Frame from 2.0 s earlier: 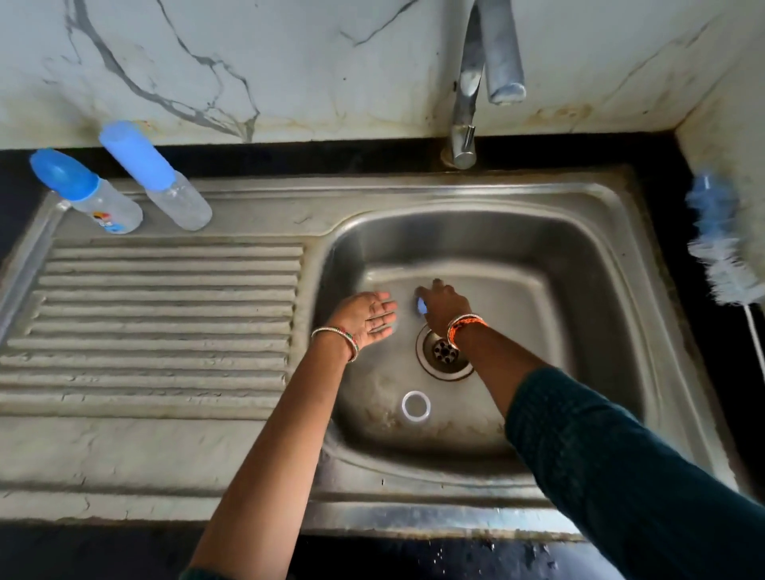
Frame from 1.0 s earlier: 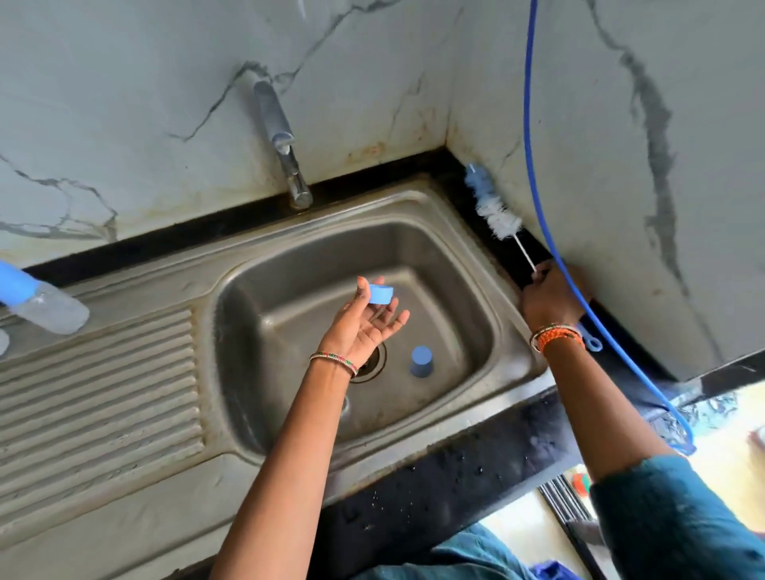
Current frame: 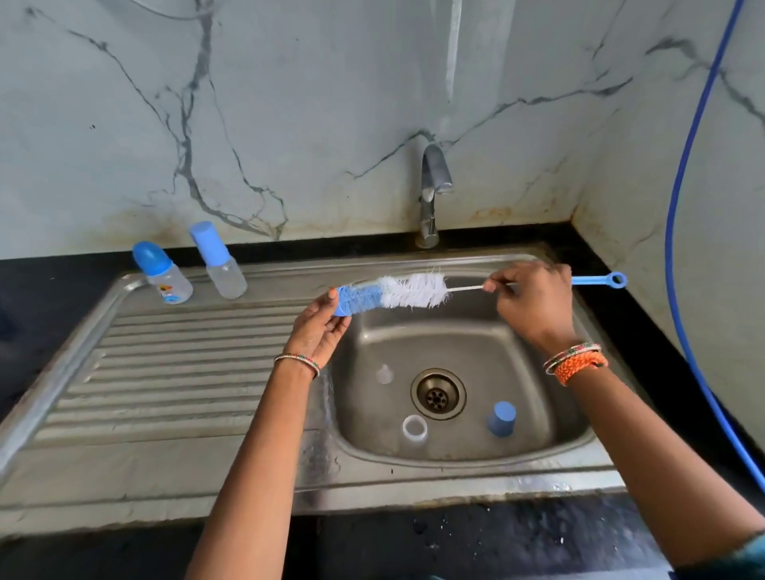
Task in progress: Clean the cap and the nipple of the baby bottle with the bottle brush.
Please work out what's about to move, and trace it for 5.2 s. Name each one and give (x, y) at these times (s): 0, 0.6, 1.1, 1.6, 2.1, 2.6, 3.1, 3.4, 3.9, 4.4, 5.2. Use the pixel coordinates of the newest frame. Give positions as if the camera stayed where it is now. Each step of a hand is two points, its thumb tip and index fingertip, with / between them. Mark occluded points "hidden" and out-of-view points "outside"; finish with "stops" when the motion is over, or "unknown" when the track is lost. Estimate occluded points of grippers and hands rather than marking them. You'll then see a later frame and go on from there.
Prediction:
blue bottle screw ring: (342, 301) (298, 303) (298, 293) (301, 286) (292, 283) (288, 284) (292, 285) (296, 284) (301, 272) (299, 270) (304, 274)
blue and white bottle brush: (430, 289) (372, 319) (373, 312) (375, 311) (373, 299) (370, 301) (368, 304) (372, 278) (381, 277) (385, 291) (378, 289)
left hand: (333, 294)/(339, 291) (293, 296)/(289, 294) (287, 288)/(303, 286) (290, 279)/(305, 276) (281, 279)/(296, 276) (277, 279)/(292, 276) (279, 278)/(294, 272) (280, 277)/(295, 280) (295, 265)/(306, 266) stops
right hand: (496, 280)/(488, 287) (465, 320)/(479, 354) (479, 314)/(488, 345) (484, 332)/(490, 357) (472, 313)/(485, 339) (477, 314)/(486, 336) (478, 328)/(483, 349) (503, 278)/(489, 271) (502, 280)/(496, 266) (503, 309)/(510, 337) (497, 317)/(505, 299)

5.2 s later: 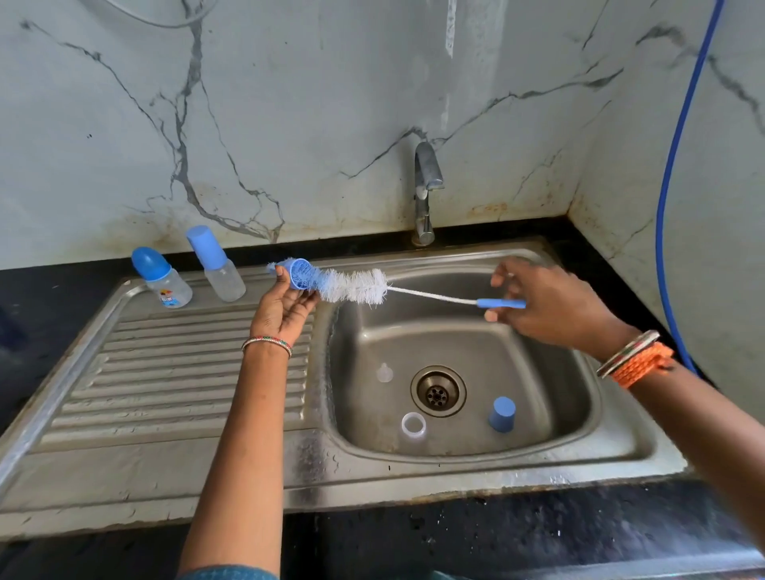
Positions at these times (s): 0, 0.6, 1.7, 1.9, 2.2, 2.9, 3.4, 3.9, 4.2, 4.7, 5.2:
blue bottle screw ring: (299, 274) (305, 270) (299, 269) (297, 266) (296, 267) (302, 271) (303, 280) (247, 296) (349, 306) (406, 341) (408, 345)
blue and white bottle brush: (373, 287) (380, 280) (375, 276) (370, 272) (373, 281) (373, 278) (384, 297) (422, 298) (442, 288) (436, 281) (423, 278)
clear bottle nipple: (384, 373) (384, 373) (384, 373) (384, 373) (384, 373) (384, 373) (384, 373) (384, 373) (384, 373) (384, 373) (372, 351)
left hand: (285, 267)/(300, 264) (299, 264)/(283, 275) (289, 264)/(286, 265) (283, 262)/(280, 268) (285, 262)/(295, 259) (292, 265)/(277, 276) (296, 274)/(302, 274) (243, 279)/(259, 281) (351, 292)/(359, 306) (406, 354)/(405, 339) (390, 378)/(385, 369)
right hand: (489, 312)/(497, 293) (494, 289)/(503, 313) (489, 286)/(485, 296) (483, 287)/(471, 275) (483, 303)/(477, 314) (487, 296)/(484, 295) (484, 312)/(487, 323) (524, 309)/(520, 307) (527, 316)/(525, 316) (516, 306)/(516, 302) (503, 312)/(500, 307)

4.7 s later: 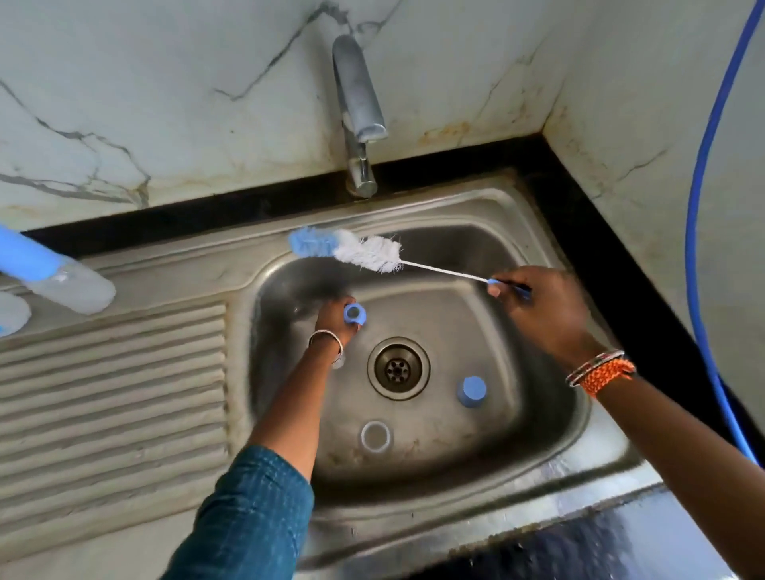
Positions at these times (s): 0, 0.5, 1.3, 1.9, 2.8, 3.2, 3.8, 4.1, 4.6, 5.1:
blue and white bottle brush: (385, 256) (367, 252) (387, 304) (399, 319) (340, 332) (311, 386) (331, 343) (308, 353) (311, 330) (312, 350)
clear bottle nipple: (338, 360) (317, 351) (260, 325) (251, 322) (195, 319) (190, 322) (181, 327) (171, 326) (153, 324) (156, 322)
left hand: (356, 332)/(354, 312) (341, 363)/(334, 354) (254, 306)/(270, 306) (244, 298)/(258, 301) (213, 295)/(213, 294) (187, 301)/(196, 288) (169, 290)/(180, 297) (168, 293)/(158, 268) (153, 293)/(140, 302) (137, 279)/(135, 290)
right hand: (491, 287)/(491, 278) (474, 291)/(470, 285) (526, 324)/(509, 317) (556, 334)/(530, 326) (489, 365)/(507, 357) (477, 401)/(482, 444) (497, 359)/(490, 355) (504, 383)/(490, 359) (488, 348)/(489, 353) (453, 373)/(456, 394)

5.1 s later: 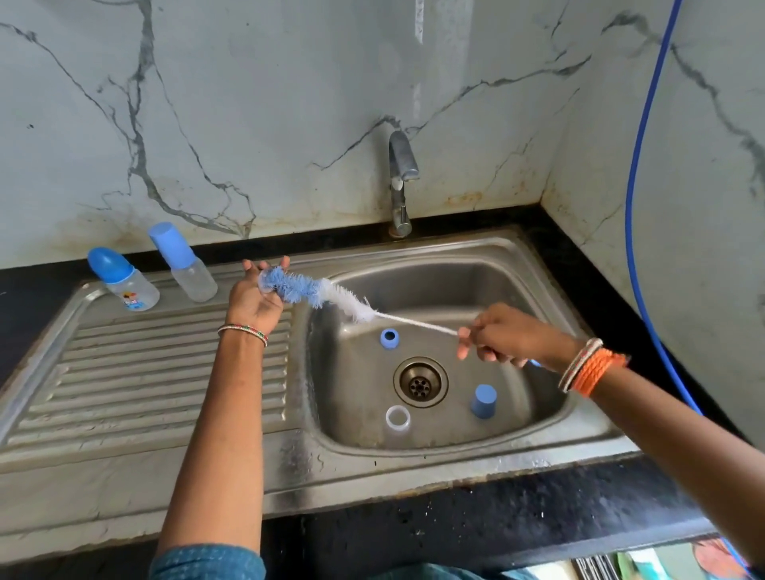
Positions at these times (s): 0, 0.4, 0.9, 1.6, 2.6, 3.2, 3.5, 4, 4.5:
blue and white bottle brush: (361, 310) (359, 297) (368, 291) (369, 308) (446, 280) (430, 261) (421, 296) (461, 294) (410, 243)
clear bottle nipple: (265, 281) (263, 283) (272, 280) (275, 272) (288, 294) (327, 341) (343, 360) (367, 388) (367, 388)
blue bottle cap: (484, 401) (484, 401) (484, 401) (484, 401) (484, 401) (484, 401) (484, 401) (485, 396) (333, 283)
left hand: (256, 258)/(257, 261) (266, 263)/(268, 265) (270, 266)/(271, 263) (269, 262)/(268, 259) (278, 282)/(291, 279) (363, 383)/(371, 381) (395, 360)/(385, 345) (484, 404)/(489, 387) (321, 285)/(335, 283)
right hand: (459, 333)/(462, 353) (471, 323)/(477, 344) (480, 298)/(483, 310) (469, 327)/(476, 355) (530, 336)/(539, 358) (504, 310)/(499, 323) (503, 314)/(503, 313) (550, 327)/(543, 325) (510, 286)/(503, 280)

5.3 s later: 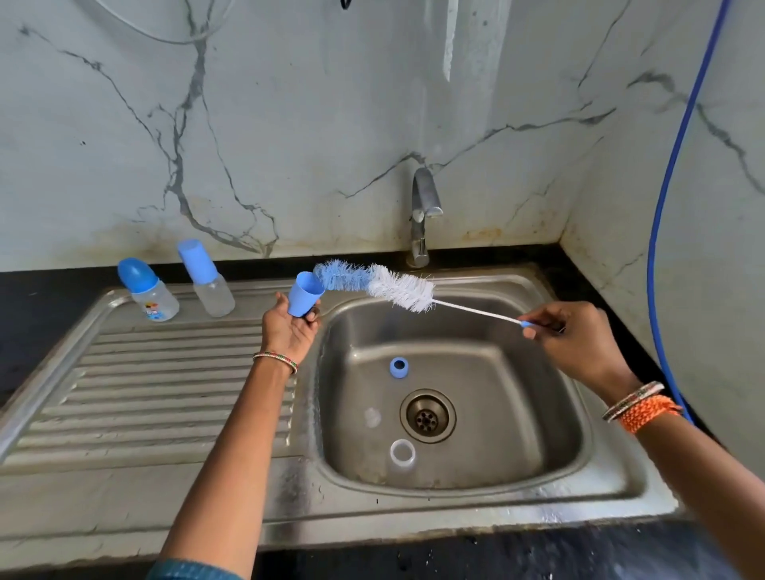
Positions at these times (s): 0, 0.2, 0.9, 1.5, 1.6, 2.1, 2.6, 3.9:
blue and white bottle brush: (418, 295) (418, 299) (409, 312) (387, 326) (388, 325) (388, 311) (383, 323) (383, 316)
blue bottle cap: (305, 294) (308, 297) (326, 293) (311, 292) (310, 294) (309, 291) (311, 302) (303, 298)
left hand: (282, 293)/(309, 293) (286, 295)/(313, 298) (311, 284)/(328, 294) (295, 282)/(311, 287) (293, 287)/(308, 289) (299, 287)/(306, 279) (306, 286)/(314, 289) (291, 280)/(301, 280)
right hand: (526, 328)/(520, 321) (529, 339)/(522, 328) (524, 331)/(512, 339) (489, 365)/(490, 386) (483, 360)/(494, 356) (492, 334)/(493, 339) (496, 346)/(499, 347) (491, 343)/(490, 353)

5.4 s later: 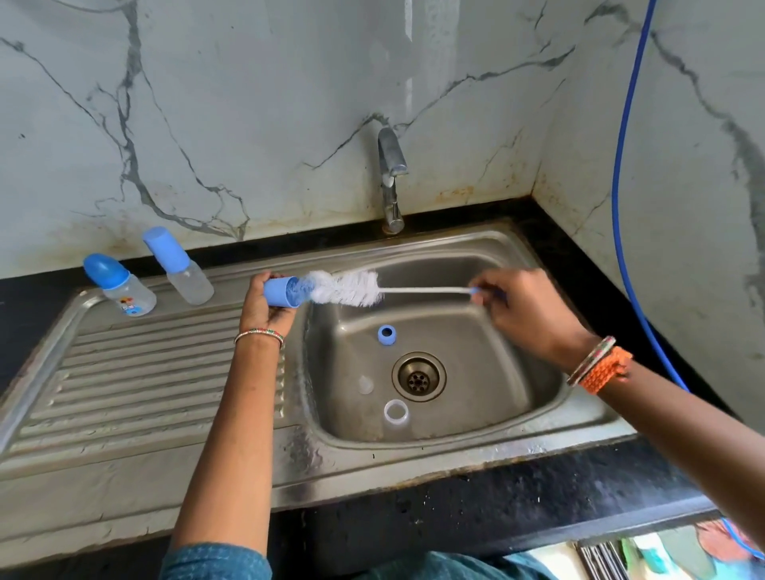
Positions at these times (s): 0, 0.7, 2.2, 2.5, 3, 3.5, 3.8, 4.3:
blue and white bottle brush: (366, 288) (362, 311) (370, 304) (363, 305) (361, 297) (364, 297) (366, 308) (382, 308)
blue bottle cap: (283, 292) (293, 287) (292, 297) (288, 295) (284, 291) (288, 295) (287, 293) (306, 307)
left hand: (272, 270)/(272, 279) (283, 264)/(284, 273) (276, 269)/(288, 282) (279, 274)/(281, 284) (278, 270)/(282, 277) (280, 275)/(281, 282) (282, 272)/(283, 277) (305, 285)/(310, 297)
right hand: (483, 292)/(477, 297) (469, 326)/(466, 347) (467, 319)/(467, 294) (467, 308)/(482, 317) (461, 306)/(481, 334) (468, 310)/(477, 313) (472, 320)/(483, 343) (488, 318)/(492, 333)

